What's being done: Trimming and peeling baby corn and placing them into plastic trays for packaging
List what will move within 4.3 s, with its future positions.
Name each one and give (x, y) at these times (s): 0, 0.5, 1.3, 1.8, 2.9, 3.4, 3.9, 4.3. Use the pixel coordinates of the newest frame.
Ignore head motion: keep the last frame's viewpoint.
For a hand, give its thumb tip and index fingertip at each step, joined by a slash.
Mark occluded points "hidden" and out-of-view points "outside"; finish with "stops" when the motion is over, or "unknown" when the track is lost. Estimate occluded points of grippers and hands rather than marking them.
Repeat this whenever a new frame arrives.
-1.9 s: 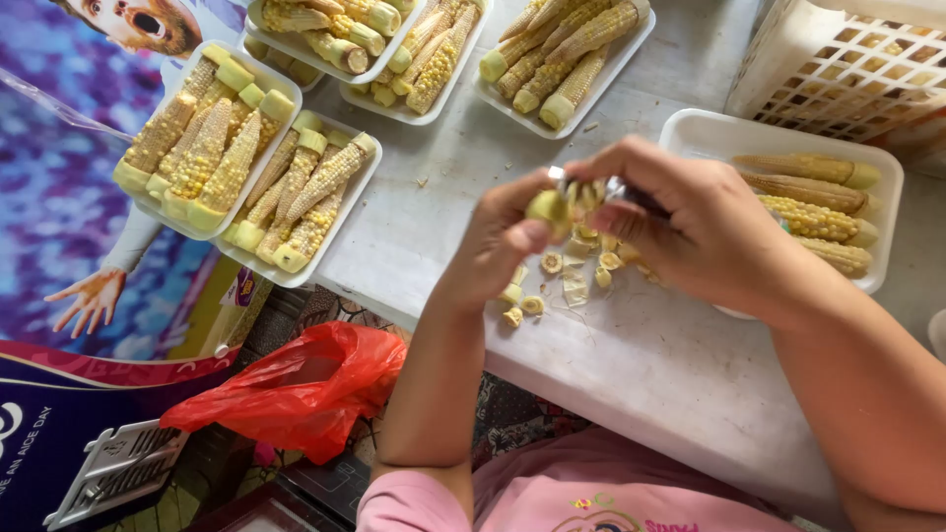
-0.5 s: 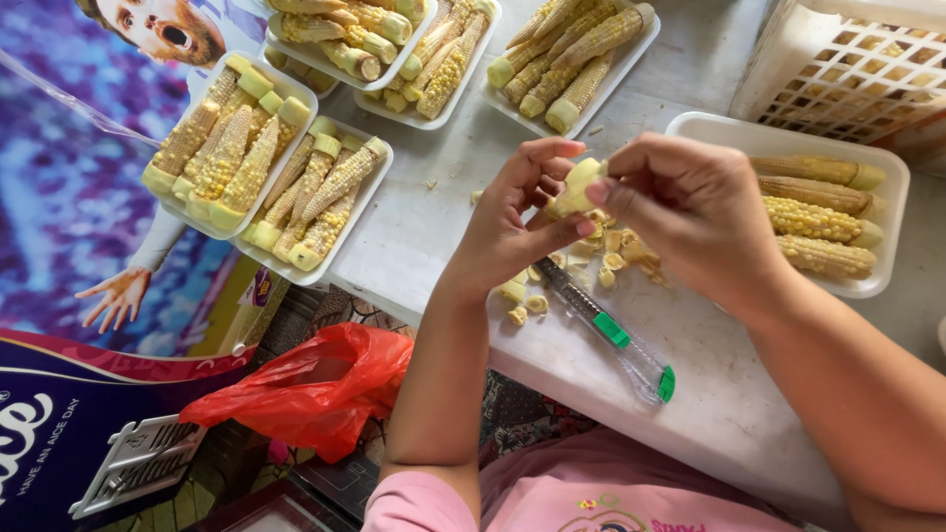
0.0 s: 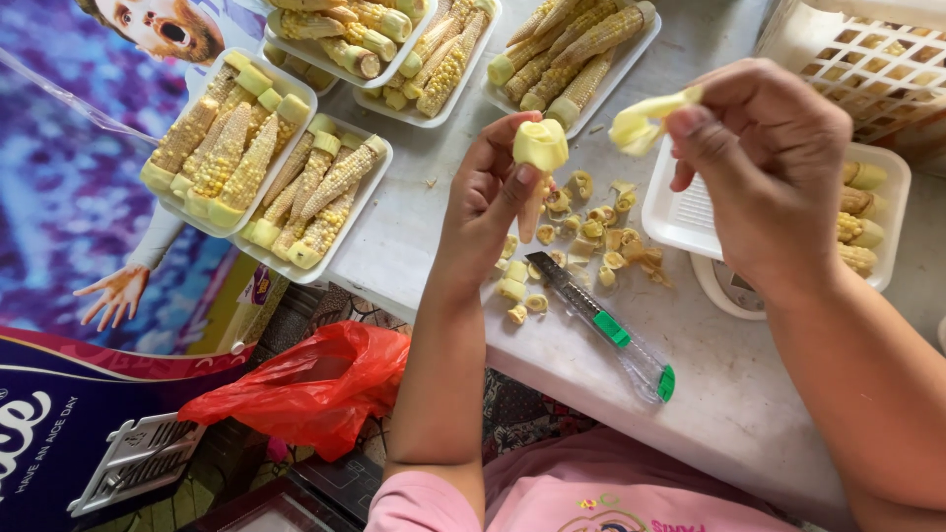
thick baby corn with bumpy kernels: (537, 170) (549, 189) (541, 205) (508, 210) (499, 213) (512, 222) (496, 204) (531, 221)
left hand: (528, 167)/(533, 122) (538, 191)/(558, 148) (538, 193)/(562, 179) (483, 161)/(540, 192) (477, 161)/(525, 195) (493, 169)/(540, 209) (464, 154)/(525, 167) (505, 173)/(566, 186)
right hand: (673, 117)/(684, 126) (570, 212)/(568, 169) (596, 178)/(607, 183) (592, 186)/(600, 137) (625, 138)/(625, 117) (602, 166)/(591, 143) (616, 179)/(614, 152) (560, 208)/(564, 190)

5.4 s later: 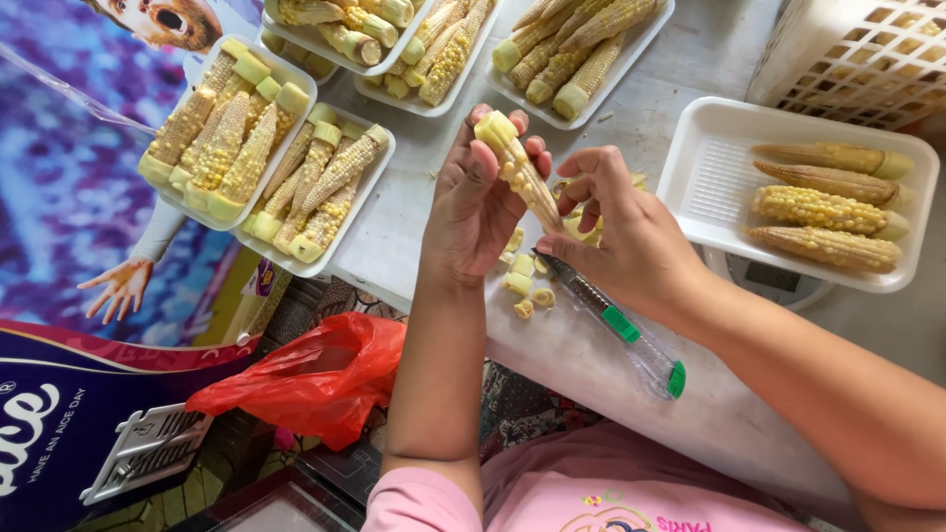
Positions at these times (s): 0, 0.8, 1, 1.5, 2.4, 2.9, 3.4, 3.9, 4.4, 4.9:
thick baby corn with bumpy kernels: (519, 170) (531, 178) (539, 188) (536, 187) (533, 197) (539, 205) (536, 207) (542, 209) (546, 176) (585, 161)
left hand: (481, 150)/(485, 124) (479, 160)/(519, 125) (488, 165)/(527, 134) (472, 159)/(508, 128) (474, 159)/(502, 112) (487, 165)/(512, 130) (485, 169)/(508, 132) (501, 179)/(512, 122) (520, 176)/(518, 118) (528, 155)/(527, 114)
right hand: (542, 247)/(569, 177) (552, 224)/(565, 169) (570, 194)/(560, 176) (578, 189)/(572, 158) (579, 187)/(572, 186) (592, 171)/(595, 192) (559, 224)/(580, 221) (589, 197)/(618, 159) (567, 222)/(567, 175) (601, 171)/(585, 149)

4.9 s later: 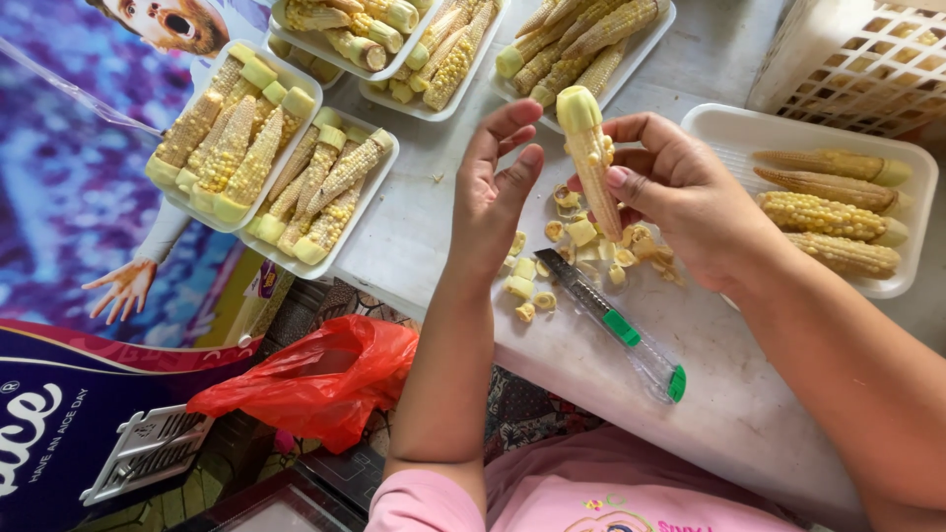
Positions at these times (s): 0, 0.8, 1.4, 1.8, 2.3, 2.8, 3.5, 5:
thick baby corn with bumpy kernels: (590, 158) (583, 171) (556, 156) (573, 156) (584, 170) (586, 167) (585, 162) (873, 132)
left hand: (535, 151)/(533, 112) (579, 183)/(572, 157) (566, 175)/(541, 140) (574, 174)/(568, 150) (588, 190)/(584, 161) (594, 191)/(580, 158) (591, 184)/(581, 148) (680, 235)/(691, 219)
right hand: (605, 168)/(590, 146) (614, 158)/(588, 155) (636, 142)/(653, 153) (626, 153)/(619, 126) (625, 143)/(622, 154) (630, 147)/(639, 138) (654, 124)/(668, 127) (918, 148)/(938, 121)

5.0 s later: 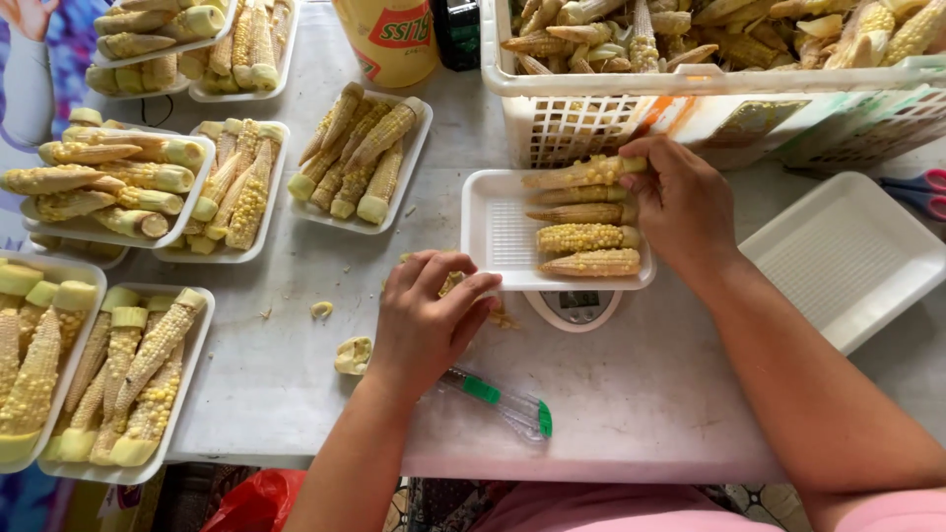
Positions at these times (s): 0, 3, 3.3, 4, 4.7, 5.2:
small slender baby corn: hidden hidden hidden (597, 16) (632, 7) (411, 290)
right hand: (624, 173)/(625, 153) outside outside (604, 16)/(590, 0) (643, 45)/outside (419, 306)/(420, 260)

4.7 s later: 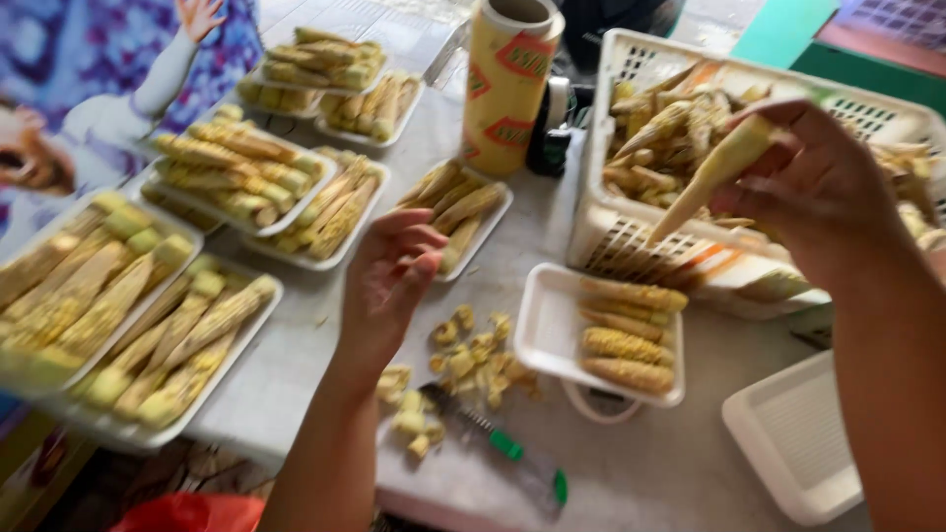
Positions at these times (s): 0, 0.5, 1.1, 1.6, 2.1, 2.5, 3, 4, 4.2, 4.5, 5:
clear and green utility knife: (503, 442) (503, 442) (484, 439) (509, 350) (501, 333) (510, 331) (507, 316) (515, 304) stops
small slender baby corn: (715, 174) (494, 327) (383, 241) (412, 258) (453, 295) (456, 284) stops
left hand: (434, 260)/(421, 220) (479, 347)/(493, 305) (387, 247)/(385, 214) (410, 263)/(434, 256) (453, 297)/(467, 293) (461, 298)/(471, 280) (475, 298)/(478, 269) (482, 297)/(482, 276) (481, 297)/(484, 277) (480, 298)/(480, 279) (477, 297)/(476, 271)
right hand: (717, 201)/(740, 140) (493, 344)/(511, 305) (486, 435)/(472, 398) (517, 369)/(495, 348) (490, 324)/(472, 273) (494, 320)/(474, 267) (497, 315)/(477, 261) (495, 310)/(487, 281) (494, 310)/(489, 282) (492, 308)/(489, 278) (493, 311)/(484, 272)

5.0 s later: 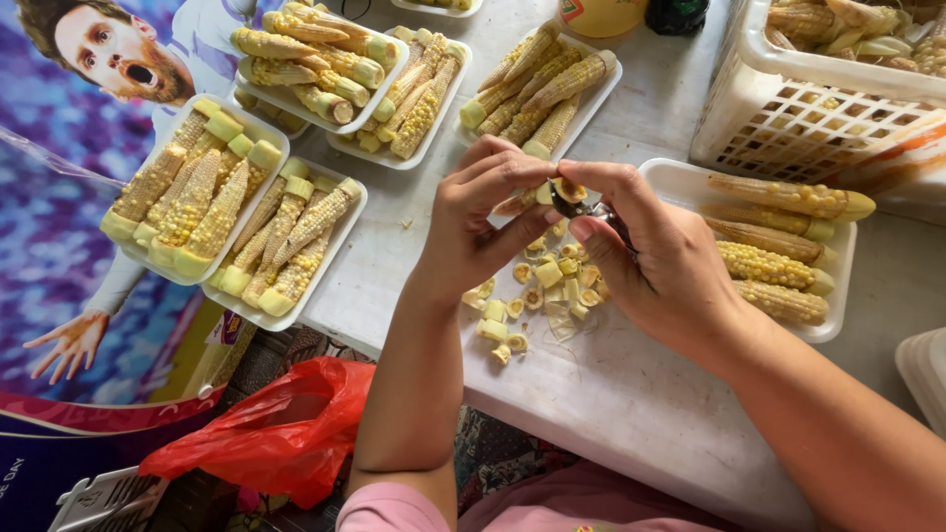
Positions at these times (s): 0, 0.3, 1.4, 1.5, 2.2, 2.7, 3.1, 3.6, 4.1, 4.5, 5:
clear and green utility knife: (610, 222) (616, 221) (643, 197) (605, 234) (564, 328) (594, 339) stops
small slender baby corn: (541, 195) (538, 198) (542, 182) (471, 144) (539, 189) (551, 236) (557, 247) (553, 246) (533, 189) (528, 174) (568, 223)
left hand: (561, 208)/(560, 175) (565, 210)/(568, 179) (536, 192)/(543, 161) (478, 165)/(490, 139) (542, 216)/(560, 176) (561, 257)/(565, 234) (566, 269)/(571, 243) (567, 270)/(573, 240) (544, 212)/(543, 172) (526, 197)/(533, 163) (550, 229)/(546, 213)
right hand: (580, 225)/(571, 176) (582, 222)/(578, 192) (600, 197)/(609, 176) (569, 236)/(578, 198) (560, 292)/(573, 290) (575, 235)/(575, 228) (595, 222)/(592, 228) (598, 230)/(598, 237) (634, 185)/(630, 189) (601, 254)/(578, 240) (585, 224)/(581, 202)

